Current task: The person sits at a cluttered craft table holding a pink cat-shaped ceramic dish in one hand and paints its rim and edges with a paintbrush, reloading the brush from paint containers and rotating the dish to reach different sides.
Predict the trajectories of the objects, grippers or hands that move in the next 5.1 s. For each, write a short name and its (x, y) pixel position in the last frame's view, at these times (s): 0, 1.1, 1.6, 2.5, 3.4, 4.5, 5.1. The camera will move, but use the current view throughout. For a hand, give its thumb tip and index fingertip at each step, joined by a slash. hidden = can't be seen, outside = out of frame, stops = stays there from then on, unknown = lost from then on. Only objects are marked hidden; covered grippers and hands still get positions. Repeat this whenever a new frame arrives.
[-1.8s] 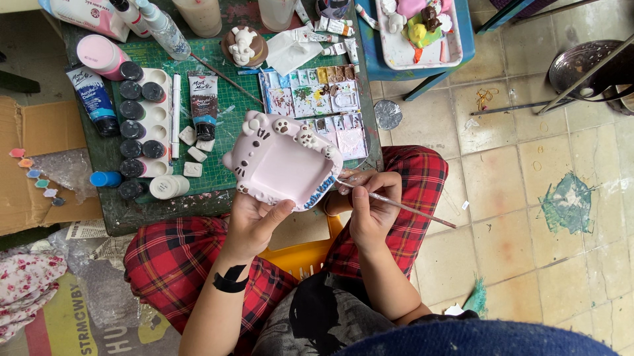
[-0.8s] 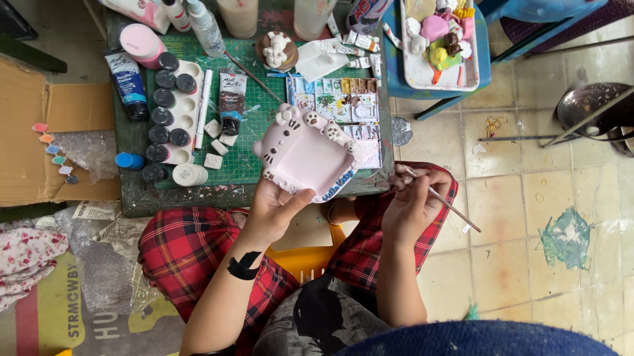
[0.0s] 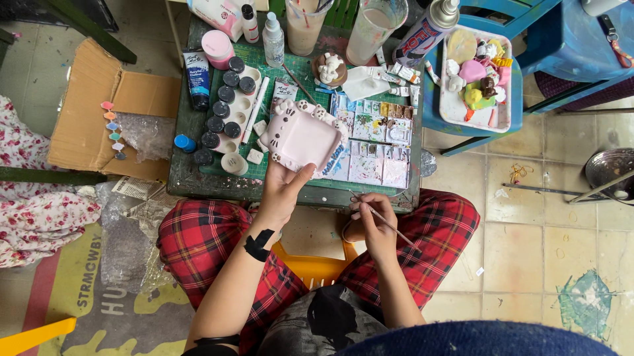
pink cat-shaped ceramic dish: (305, 139) (300, 141) (304, 143) (269, 142) (259, 143) (291, 183) (286, 178)
long thin paintbrush: (386, 222) (411, 217) (427, 216) (445, 213) (413, 194) (408, 207) (418, 211)
left hand: (312, 169)/(294, 135) (308, 169)/(289, 137) (310, 175)/(290, 140) (272, 172)/(256, 144) (275, 173)/(252, 144) (292, 191)/(290, 166) (274, 174)/(261, 163)
right hand: (363, 206)/(364, 200) (388, 200)/(390, 196) (400, 199)/(400, 199) (442, 199)/(434, 195) (406, 194)/(408, 191) (410, 205)/(410, 204) (404, 207)/(403, 207)

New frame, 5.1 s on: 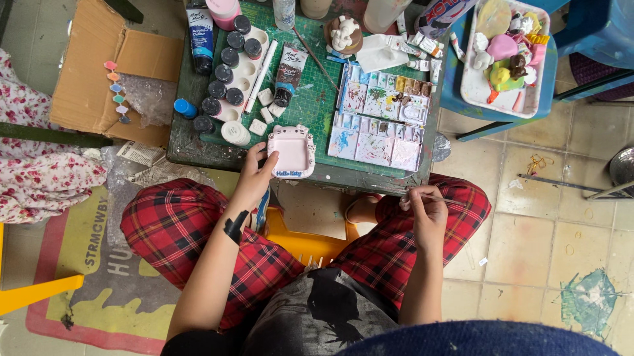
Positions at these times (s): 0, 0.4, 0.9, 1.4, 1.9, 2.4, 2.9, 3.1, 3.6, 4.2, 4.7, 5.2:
long thin paintbrush: (428, 196) (416, 189) (419, 189) (442, 190) (447, 183) (453, 188) (409, 186) (401, 179) (383, 164) (399, 170) (399, 171) (355, 183)
small blue paint jar: (184, 108) (184, 108) (184, 108) (184, 108) (184, 108) (184, 108) (184, 108) (184, 108) (184, 108) (184, 108) (184, 108) (299, 186)
left hand: (280, 147)/(268, 135) (284, 147)/(275, 139) (276, 144)/(272, 136) (384, 72)/(378, 60) (377, 55)/(369, 52) (384, 55)/(387, 47) (221, 173)/(213, 160) (238, 174)/(232, 159) (230, 171)/(226, 159) (194, 113)/(171, 79) (207, 90)/(193, 87) (307, 190)/(302, 175)
right hand: (414, 191)/(412, 190) (413, 184)/(412, 180) (415, 181)/(413, 175) (447, 187)/(444, 183) (454, 183)/(449, 179) (462, 190)/(454, 184) (410, 179)/(408, 178) (404, 166)/(399, 168) (377, 150)/(380, 150) (398, 166)/(397, 161) (402, 170)/(390, 163) (344, 187)/(348, 188)

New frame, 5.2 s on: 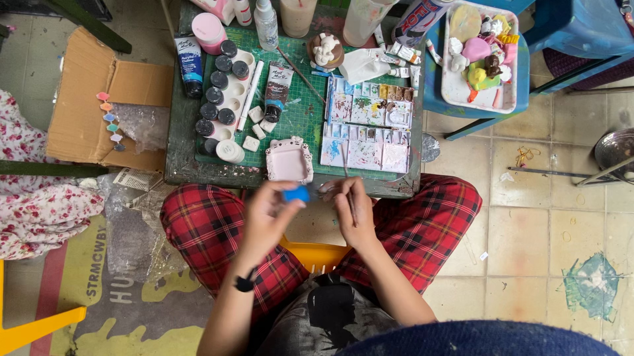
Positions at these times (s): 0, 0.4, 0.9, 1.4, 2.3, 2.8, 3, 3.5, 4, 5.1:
long thin paintbrush: (349, 188) (370, 201) (370, 207) (349, 216) (319, 129) (367, 228) (342, 234) (333, 226) (369, 192) (327, 188)
small blue paint jar: (294, 195) (349, 223) (336, 232) (308, 223) (259, 196) (278, 199) (284, 199) (289, 200) (226, 176) (180, 141)
black paint jar lid: hidden hidden (353, 231) (337, 189) (307, 112) (314, 131) stops
left hand: (302, 199)/(297, 184) (345, 209)/(345, 230) (347, 238)/(338, 229) (310, 207)/(315, 232) (270, 197)/(261, 181) (294, 196)/(284, 181) (296, 198)/(289, 180) (293, 202)/(290, 183) (247, 176)/(235, 167) (271, 173)/(261, 158)
right hand: (339, 193)/(343, 193) (362, 207)/(360, 211) (347, 226)/(367, 217) (338, 236)/(344, 229) (305, 119)/(311, 94) (351, 223)/(356, 218) (322, 228)/(334, 221) (316, 220)/(327, 215) (377, 189)/(374, 191) (322, 172)/(320, 162)

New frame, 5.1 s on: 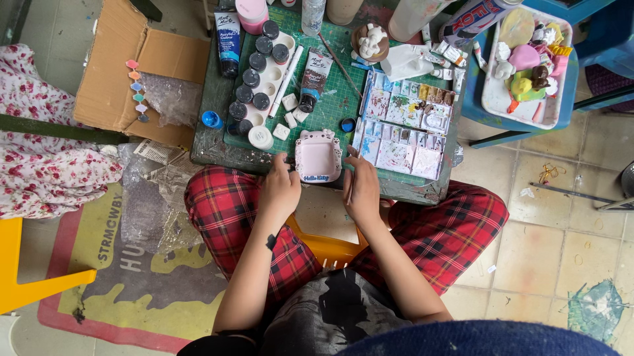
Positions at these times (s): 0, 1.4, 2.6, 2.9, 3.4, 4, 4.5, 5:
pink cat-shaped ceramic dish: (318, 157) (337, 202) (336, 226) (335, 229) stops
long thin paintbrush: (351, 186) (443, 249) (481, 276) stops
left hand: (295, 164)/(285, 147) (345, 233)/(332, 199) (348, 265)/(337, 231) (347, 270)/(333, 233) (345, 271)/(331, 234) (346, 275)/(333, 241) (345, 275)/(330, 236) (345, 277)/(332, 241)
right hand: (347, 169)/(347, 158) (444, 245)/(431, 242) (437, 273)/(429, 260) stops

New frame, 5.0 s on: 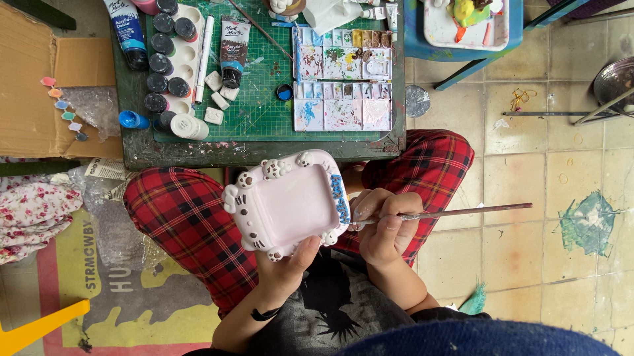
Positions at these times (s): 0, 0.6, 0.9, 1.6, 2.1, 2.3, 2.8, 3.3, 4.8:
long thin paintbrush: (438, 214) (437, 214) (440, 220) (442, 251) (443, 249) (443, 247) (442, 246) (442, 246) (442, 230)
left hand: (315, 247)/(295, 215) (320, 250)/(319, 244) (316, 248)/(302, 222) (320, 250)/(305, 223) (323, 253)/(310, 229) (320, 252)/(307, 229) (319, 249)/(307, 221) (319, 250)/(303, 221) (323, 252)/(321, 244)
right hand: (393, 220)/(386, 212) (399, 224)/(389, 213) (395, 229)/(389, 216) (397, 250)/(392, 230) (398, 247)/(392, 228) (398, 247)/(393, 228) (398, 247)/(393, 228) (397, 245)/(390, 227) (398, 235)/(390, 220)

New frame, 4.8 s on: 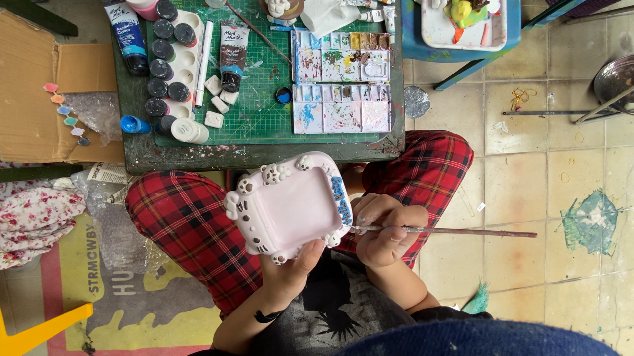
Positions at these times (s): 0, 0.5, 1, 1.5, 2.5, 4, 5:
pink cat-shaped ceramic dish: (289, 206) (288, 206) (289, 206) (276, 176) (255, 126) (248, 150) (245, 156)
long thin paintbrush: (442, 230) (443, 233) (443, 230) (462, 180) (417, 160) outside outside
left hand: (324, 252)/(322, 244) (322, 253)/(324, 250) (322, 252)/(313, 235) (289, 213)/(280, 173) (255, 148)/(239, 117) (254, 166)/(240, 148) (252, 173)/(239, 157)
right hand: (398, 235)/(391, 221) (398, 236)/(391, 222) (399, 234)/(393, 219) (457, 176)/(438, 172) (396, 144)/(392, 142) outside outside

